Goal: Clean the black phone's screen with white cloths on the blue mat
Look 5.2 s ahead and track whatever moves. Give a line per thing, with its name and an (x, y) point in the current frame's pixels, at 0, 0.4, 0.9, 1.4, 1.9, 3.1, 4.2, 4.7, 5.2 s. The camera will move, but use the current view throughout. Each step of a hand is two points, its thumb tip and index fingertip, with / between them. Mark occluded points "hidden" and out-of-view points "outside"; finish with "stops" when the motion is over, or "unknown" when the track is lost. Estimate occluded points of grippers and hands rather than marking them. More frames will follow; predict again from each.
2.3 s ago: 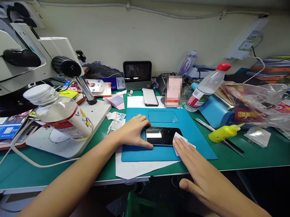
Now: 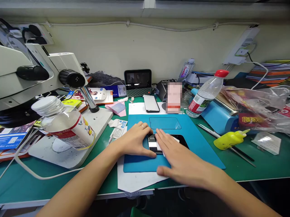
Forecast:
white cleaning cloth: (160, 143) (154, 138) (150, 138) (149, 140) (169, 139) (172, 154) (155, 142) (166, 144) (173, 154)
left hand: (157, 158)/(154, 136) (153, 152)/(151, 132) (141, 127)/(143, 128) (142, 126)/(143, 130) (148, 127)/(148, 132) (167, 112)/(171, 102) (157, 161)/(158, 126) (156, 153)/(155, 121) (156, 137)/(154, 125)
right hand: (155, 172)/(154, 134) (146, 162)/(148, 130) (138, 161)/(144, 130) (137, 156)/(144, 130) (162, 154)/(165, 129) (166, 178)/(165, 142) (148, 168)/(152, 134) (156, 167)/(159, 134) (164, 182)/(164, 141)

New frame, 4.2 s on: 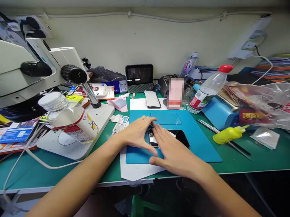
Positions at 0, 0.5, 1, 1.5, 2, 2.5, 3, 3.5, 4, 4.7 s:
white cleaning cloth: (156, 137) (166, 138) (173, 148) (179, 150) (178, 141) (177, 142) (157, 141) (158, 141) (153, 149) (178, 148)
left hand: (157, 154)/(159, 121) (157, 147)/(156, 117) (157, 132)/(155, 121) (158, 150)/(155, 128) (159, 148)/(155, 128) (159, 141)/(155, 126) (148, 117)/(148, 114) (144, 120)/(148, 111) (149, 126)/(153, 119) (155, 138)/(157, 124)
right hand: (149, 160)/(153, 129) (156, 160)/(160, 129) (164, 173)/(165, 136) (169, 165)/(172, 133) (172, 158)/(175, 131) (170, 160)/(174, 132) (135, 166)/(147, 134) (135, 167)/(145, 134) (145, 167)/(151, 137) (171, 162)/(177, 135)

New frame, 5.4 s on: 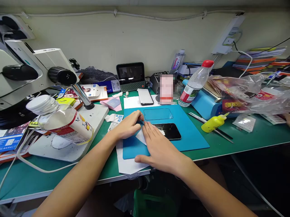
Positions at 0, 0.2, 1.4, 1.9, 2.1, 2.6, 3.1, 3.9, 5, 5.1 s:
white cleaning cloth: (142, 136) (157, 142) (149, 115) (139, 115) (137, 115) (132, 112) stops
clear glass screen protector: (158, 114) (158, 114) (158, 114) (157, 113) (158, 113) (160, 107) (177, 105) (163, 129) stops
left hand: (138, 126)/(142, 122) (142, 129)/(144, 124) (147, 117)/(146, 118) (133, 112)/(138, 107) (133, 112)/(140, 106) (158, 126)/(152, 106) (154, 130)/(153, 115) (154, 142)/(154, 124) stops
right hand: (134, 157)/(141, 126) (154, 164)/(154, 132) (153, 112)/(147, 113) (155, 118)/(150, 104) (154, 117)/(150, 104) (157, 111)/(154, 93) (178, 115)/(173, 92) (177, 137)/(172, 119) (178, 141)/(171, 124) (178, 142)/(171, 124)

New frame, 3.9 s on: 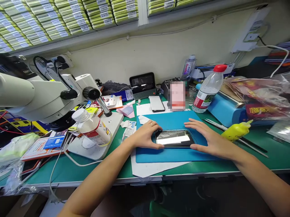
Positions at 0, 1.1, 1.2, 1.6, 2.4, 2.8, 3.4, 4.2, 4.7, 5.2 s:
white cleaning cloth: (144, 119) (144, 119) (144, 119) (144, 119) (144, 119) (144, 119) (144, 119) (144, 119) (150, 122) (159, 127)
clear glass screen protector: (174, 136) (175, 137) (175, 137) (177, 137) (178, 137) (177, 137) (176, 137) (177, 138) (167, 141) (167, 141)
left hand: (165, 149)/(164, 131) (165, 151)/(165, 132) (165, 151)/(165, 132) (166, 151)/(166, 132) (165, 151)/(165, 132) (165, 151)/(165, 132) (162, 150)/(162, 132) (163, 149)/(162, 132) (146, 122)/(146, 122) (157, 124)/(156, 127)
right hand: (190, 145)/(183, 126) (191, 150)/(183, 131) (191, 150)/(183, 131) (193, 149)/(184, 131) (192, 148)/(183, 131) (191, 147)/(184, 131) (191, 147)/(184, 130) (190, 146)/(184, 130) (189, 137)/(182, 125) (162, 131)/(162, 119)

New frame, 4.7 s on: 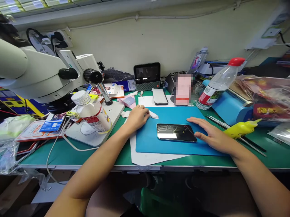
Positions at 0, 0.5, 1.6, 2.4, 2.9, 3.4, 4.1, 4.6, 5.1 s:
white cleaning cloth: (153, 115) (162, 120) (162, 128) (191, 131) (192, 129) (189, 131) (179, 130) (179, 130) (185, 132)
left hand: (149, 114)/(149, 114) (161, 116)/(160, 119) (159, 115)/(160, 119) (160, 119)/(161, 121) (159, 118)/(161, 121) (160, 119)/(161, 121) (165, 129)/(164, 124) (155, 122)/(162, 122) (158, 122)/(162, 122)
right hand: (192, 132)/(186, 120) (167, 124)/(167, 112) (166, 131)/(164, 135) (195, 134)/(189, 136) (198, 131)/(193, 130) (185, 139)/(182, 132) (174, 139)/(176, 131) (174, 139)/(175, 129) (177, 140)/(180, 129)

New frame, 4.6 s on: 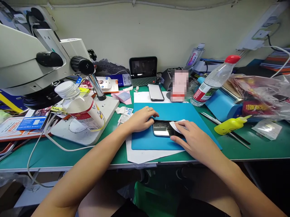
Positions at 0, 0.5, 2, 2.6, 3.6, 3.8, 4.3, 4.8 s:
white cleaning cloth: (176, 126) (182, 127) (175, 125) (177, 123) (181, 137) (176, 136) (177, 136) (178, 137)
left hand: (152, 118)/(159, 118) (155, 117)/(159, 118) (163, 138)/(159, 122) (165, 138)/(159, 123) (155, 127)/(157, 122) stops
right hand: (171, 135)/(172, 125) (174, 136)/(177, 125) (172, 131)/(173, 127) (170, 137)/(171, 122) (176, 134)/(182, 137) stops

